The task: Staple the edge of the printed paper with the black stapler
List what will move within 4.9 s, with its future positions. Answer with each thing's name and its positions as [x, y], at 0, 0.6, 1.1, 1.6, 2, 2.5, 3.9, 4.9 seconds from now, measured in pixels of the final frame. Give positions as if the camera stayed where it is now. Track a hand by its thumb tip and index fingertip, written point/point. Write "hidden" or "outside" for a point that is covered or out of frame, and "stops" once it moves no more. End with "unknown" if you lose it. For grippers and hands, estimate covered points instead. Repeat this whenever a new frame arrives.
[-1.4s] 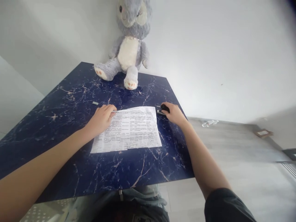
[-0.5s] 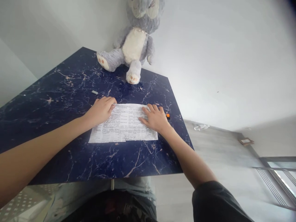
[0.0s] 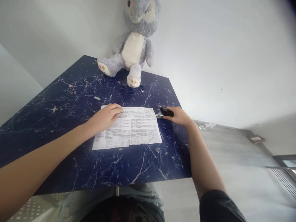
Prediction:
black stapler: [166, 113] [138, 124] [138, 124] [134, 116] [144, 115] [135, 121] [132, 123] [133, 123]
strip of staples: [97, 98] [97, 98] [97, 98] [97, 98] [97, 98] [97, 98] [119, 108] hidden
left hand: [119, 114]/[124, 113] [122, 111]/[125, 111] [121, 109]/[125, 111] [126, 111]/[128, 111] [119, 104]/[116, 104] [134, 129]/[130, 127] [117, 105]/[121, 109] [121, 124]/[125, 122]
right hand: [163, 116]/[166, 115] [143, 125]/[137, 121] [144, 132]/[138, 119] [141, 122]/[129, 117] [147, 121]/[142, 114] [134, 138]/[124, 137] [135, 126]/[129, 115] [136, 126]/[129, 115]

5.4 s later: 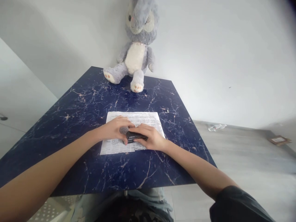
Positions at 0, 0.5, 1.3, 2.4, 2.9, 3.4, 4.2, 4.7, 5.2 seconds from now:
black stapler: [135, 136] [163, 133] [125, 134] [148, 139] [171, 120] [171, 123] stops
printed paper: [133, 132] [161, 130] [120, 133] [137, 140] [139, 136] [138, 132] stops
left hand: [131, 144]/[134, 131] [125, 115]/[128, 117] [95, 95]/[103, 101] [137, 136]/[141, 126] [141, 142]/[143, 133] [138, 136]/[140, 138] [137, 135]/[139, 134] [134, 134]/[137, 136] [125, 131]/[131, 136]
right hand: [134, 140]/[128, 132] [164, 137]/[160, 126] [114, 118]/[114, 107] [151, 141]/[148, 135] [172, 122]/[169, 117] [172, 126]/[171, 123] [146, 137]/[144, 132] [149, 133]/[144, 136] [153, 137]/[152, 136]

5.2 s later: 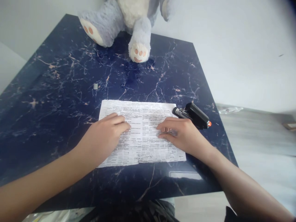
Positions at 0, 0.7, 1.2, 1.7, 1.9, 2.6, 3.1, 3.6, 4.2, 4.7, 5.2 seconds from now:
black stapler: [193, 115] [193, 115] [193, 115] [190, 110] [187, 117] [185, 131] [182, 131] hidden hidden [188, 114] [177, 117]
printed paper: [139, 131] [139, 131] [136, 130] [132, 125] [125, 118] [122, 117] stops
left hand: [119, 127]/[129, 132] [129, 127]/[131, 128] [124, 124]/[125, 127] [141, 140]/[146, 122] [133, 130]/[137, 125] [137, 134]/[142, 130] [139, 137]/[142, 131] [138, 136]/[143, 133] [124, 122]/[131, 115] [128, 126]/[134, 115] [134, 129]/[137, 113]
right hand: [159, 134]/[159, 133] [157, 136]/[155, 120] [169, 123]/[171, 121] [186, 109]/[185, 105] [186, 119]/[181, 116] [178, 134]/[172, 130] [173, 144]/[174, 130] [171, 119]/[171, 124] [167, 132]/[167, 129] [181, 121]/[185, 111] [168, 118]/[175, 115]

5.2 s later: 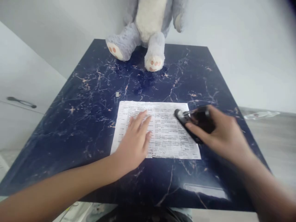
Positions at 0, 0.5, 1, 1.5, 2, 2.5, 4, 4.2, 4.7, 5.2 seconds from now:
black stapler: [196, 122] [181, 131] [211, 113] [204, 115] [189, 123] [173, 134] [176, 121] [185, 123] [171, 130] [171, 130]
printed paper: [155, 128] [155, 128] [158, 135] [145, 144] [155, 138] [149, 137] stops
strip of staples: hidden hidden hidden hidden hidden hidden [153, 119] [145, 116] [170, 119] [203, 122]
left hand: [152, 132]/[154, 118] [153, 133]/[154, 116] [146, 133]/[160, 132] [152, 139]/[161, 136] [154, 131]/[159, 128] [142, 114]/[150, 113] [150, 117]/[157, 115] [147, 116]/[151, 112] [163, 161]/[165, 158] [132, 112]/[135, 112]
right hand: [186, 123]/[194, 120] [187, 145]/[176, 122] [205, 113]/[207, 109] [201, 118]/[202, 112] [184, 129]/[184, 121] [188, 149]/[169, 128] [187, 130]/[173, 125] [187, 128]/[180, 116] [169, 163]/[165, 157] [196, 130]/[197, 129]

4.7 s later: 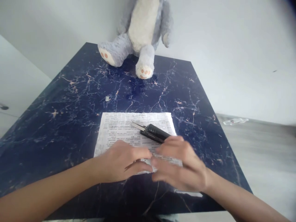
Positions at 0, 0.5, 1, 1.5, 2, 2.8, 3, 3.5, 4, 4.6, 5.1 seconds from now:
black stapler: [156, 134] [156, 134] [156, 134] [156, 134] [159, 135] [158, 135] [159, 135] [157, 155] [154, 155] [173, 147] [193, 150]
printed paper: [137, 142] [137, 142] [137, 142] [137, 142] [137, 142] [137, 142] [137, 142] [137, 142] [137, 142] [137, 142] [165, 141]
strip of staples: [158, 125] [186, 128] [186, 112] [182, 107] stops
strip of staples: [107, 98] [107, 98] [114, 104] [124, 111] [138, 126] [139, 124] [139, 125] hidden hidden hidden hidden
left hand: [149, 166]/[151, 163] [121, 118]/[123, 117] [110, 108]/[115, 108] [125, 111]/[125, 108] [139, 127]/[141, 125] [138, 125]/[141, 124] [137, 126]/[141, 123] [144, 161]/[149, 144] [145, 154]/[150, 136] [136, 129]/[140, 119] [133, 123]/[138, 119]
right hand: [155, 168]/[150, 162] [180, 135]/[179, 135] [185, 111]/[188, 113] [185, 112]/[182, 107] [161, 141]/[156, 131] [160, 141]/[157, 131] [161, 141]/[157, 131] [167, 156]/[154, 150] [164, 154]/[152, 150] [179, 152]/[180, 152] [184, 122]/[180, 108]

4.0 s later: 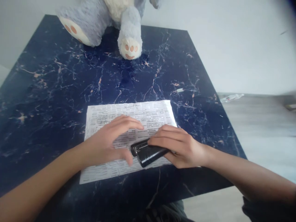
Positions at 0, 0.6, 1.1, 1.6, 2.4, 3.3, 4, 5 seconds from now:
black stapler: [150, 152] [171, 138] [194, 138] [194, 138] [146, 137] [180, 117] [167, 120] [162, 117]
printed paper: [130, 137] [130, 137] [162, 132] [109, 149] [121, 137] [119, 139] stops
left hand: [139, 153]/[144, 130] [127, 124]/[131, 111] [122, 118]/[127, 112] [98, 159]/[106, 156] [129, 125]/[129, 109] [132, 130]/[134, 120] [134, 132]/[136, 127] [134, 131]/[136, 125]
right hand: [162, 148]/[148, 147] [178, 143]/[179, 143] [183, 108]/[177, 92] [110, 124]/[102, 104] [135, 153]/[132, 131] [176, 122]/[173, 119] [163, 127]/[164, 119] [156, 131]/[163, 120]

